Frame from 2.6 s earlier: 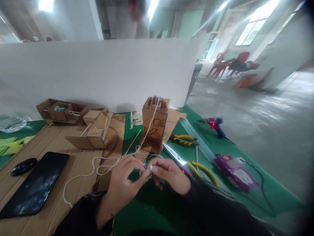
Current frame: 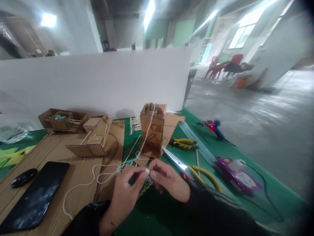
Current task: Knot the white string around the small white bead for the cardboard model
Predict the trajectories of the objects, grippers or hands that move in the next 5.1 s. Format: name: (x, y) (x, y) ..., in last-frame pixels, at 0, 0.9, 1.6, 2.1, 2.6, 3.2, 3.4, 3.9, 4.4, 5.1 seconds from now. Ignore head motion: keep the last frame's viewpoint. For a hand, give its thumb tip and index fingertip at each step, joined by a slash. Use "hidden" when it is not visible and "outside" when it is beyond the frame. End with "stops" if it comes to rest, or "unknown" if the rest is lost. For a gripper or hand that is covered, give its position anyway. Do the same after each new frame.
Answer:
left hand: (146, 173)/(147, 171) (149, 177)/(150, 184) (146, 175)/(144, 167) (145, 177)/(149, 173) (146, 179)/(147, 175) (145, 178)/(146, 175) (144, 178)/(148, 176) (145, 177)/(147, 173) (142, 169)/(144, 171) (150, 178)/(151, 176)
right hand: (150, 170)/(150, 173) (150, 171)/(149, 170) (150, 173)/(148, 176) (149, 175)/(145, 178) (147, 180)/(149, 174) (146, 176)/(147, 174) (147, 173)/(148, 175) (154, 169)/(153, 174) (182, 151)/(183, 134) (151, 174)/(149, 174)

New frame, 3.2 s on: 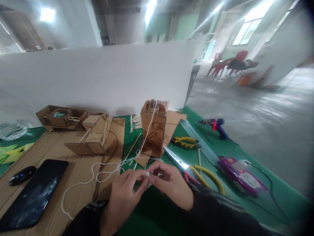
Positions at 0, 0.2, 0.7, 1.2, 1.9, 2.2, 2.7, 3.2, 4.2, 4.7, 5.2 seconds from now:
small white bead: (148, 174) (148, 173) (146, 171) (144, 169) (151, 176) (151, 174) (152, 179) (150, 182) (152, 171) (152, 173) (151, 178)
left hand: (145, 177)/(146, 175) (145, 178)/(148, 176) (145, 176)/(147, 172) (142, 169)/(144, 170) (150, 179)/(152, 175) (146, 175)/(147, 180) (147, 176)/(145, 183) (149, 181)/(151, 185) (146, 181)/(151, 182) (147, 181)/(151, 182) (144, 181)/(149, 183)
right hand: (147, 176)/(147, 173) (147, 173)/(148, 174) (154, 169)/(153, 173) (184, 151)/(186, 133) (152, 175)/(149, 174) (154, 173)/(150, 172) (152, 179)/(149, 178) (149, 184)/(148, 180) (152, 170)/(151, 170) (150, 177)/(154, 172) (151, 181)/(147, 176)

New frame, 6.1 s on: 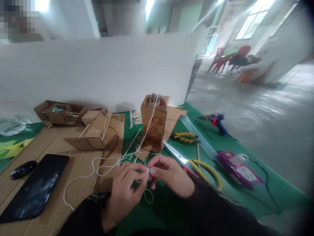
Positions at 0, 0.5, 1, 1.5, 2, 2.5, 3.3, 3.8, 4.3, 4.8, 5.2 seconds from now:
left hand: (144, 173)/(146, 179) (141, 170)/(145, 171) (145, 169)/(144, 173) (144, 170)/(142, 172) (142, 165)/(139, 171) (143, 171)/(142, 172) (144, 169)/(145, 170) (143, 169)/(144, 169) (143, 165)/(142, 166) (143, 164)/(142, 168) (144, 167)/(142, 170)
right hand: (150, 170)/(149, 168) (150, 172)/(149, 170) (151, 175)/(152, 173) (148, 174)/(148, 174) (146, 169)/(147, 165) (144, 174)/(145, 172) (147, 174)/(142, 173) (149, 170)/(144, 170) (148, 168)/(142, 164) (148, 168)/(142, 165) (146, 172)/(145, 167)

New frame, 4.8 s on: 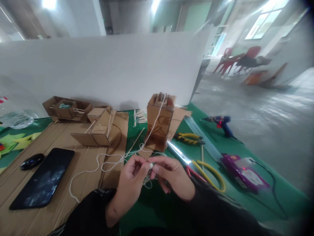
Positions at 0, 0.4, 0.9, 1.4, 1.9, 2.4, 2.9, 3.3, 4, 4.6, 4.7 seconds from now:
small white bead: (151, 166) (152, 168) (154, 165) (153, 168) (150, 169) (149, 164) (154, 174) (156, 174) (159, 170) (155, 171) (155, 172)
left hand: (148, 162)/(147, 165) (149, 165)/(147, 168) (149, 172)/(154, 161) (151, 172)/(152, 168) (149, 171)/(150, 169) (146, 167)/(146, 166) (151, 175)/(152, 177) (153, 176)/(157, 172) (152, 174)/(158, 171) (152, 171)/(159, 168) (153, 173)/(162, 172)
right hand: (153, 167)/(147, 163) (151, 170)/(150, 166) (153, 165)/(151, 165) (154, 173)/(151, 172) (155, 171)/(158, 172) (153, 171)/(152, 175) (160, 172)/(157, 175) (157, 168)/(154, 170) (153, 174)/(153, 177) (163, 174)/(161, 179) (163, 173)/(161, 178)

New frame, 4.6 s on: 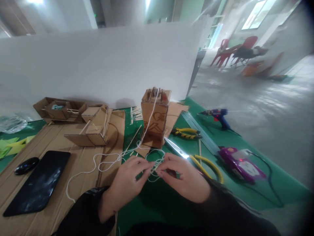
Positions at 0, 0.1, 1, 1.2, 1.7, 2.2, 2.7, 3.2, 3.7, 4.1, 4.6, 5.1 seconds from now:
left hand: (148, 168)/(156, 165) (150, 170)/(158, 169) (152, 174)/(154, 172) (151, 171)/(156, 164) (147, 167)/(151, 165) (151, 170)/(157, 164) (151, 169)/(145, 156) (152, 173)/(159, 168) (149, 169)/(155, 165) (146, 166)/(155, 163) (151, 174)/(152, 171) (152, 174)/(160, 169)
right hand: (159, 171)/(158, 176) (160, 170)/(158, 175) (153, 161)/(152, 166) (154, 162)/(152, 166) (156, 169)/(153, 174) (157, 167)/(154, 171) (158, 166)/(155, 169) (157, 159)/(156, 163) (154, 161)/(152, 165) (157, 171)/(156, 176) (159, 167)/(155, 169) (157, 163)/(153, 166)

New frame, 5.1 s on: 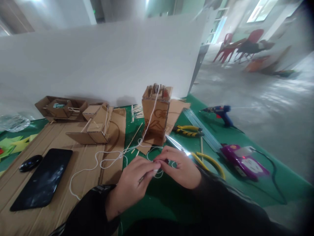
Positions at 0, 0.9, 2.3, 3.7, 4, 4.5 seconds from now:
small white bead: (158, 167) (152, 165) (155, 167) (152, 165) stops
left hand: (154, 171)/(162, 166) (151, 165)/(157, 161) (153, 169)/(154, 166) (151, 166)/(153, 159) (151, 166)/(156, 162) (149, 164)/(154, 160)
right hand: (158, 160)/(154, 163) (159, 169)/(156, 173) (158, 161)/(155, 164) (156, 161)/(149, 163) (156, 162)/(152, 168) (158, 169)/(154, 174)

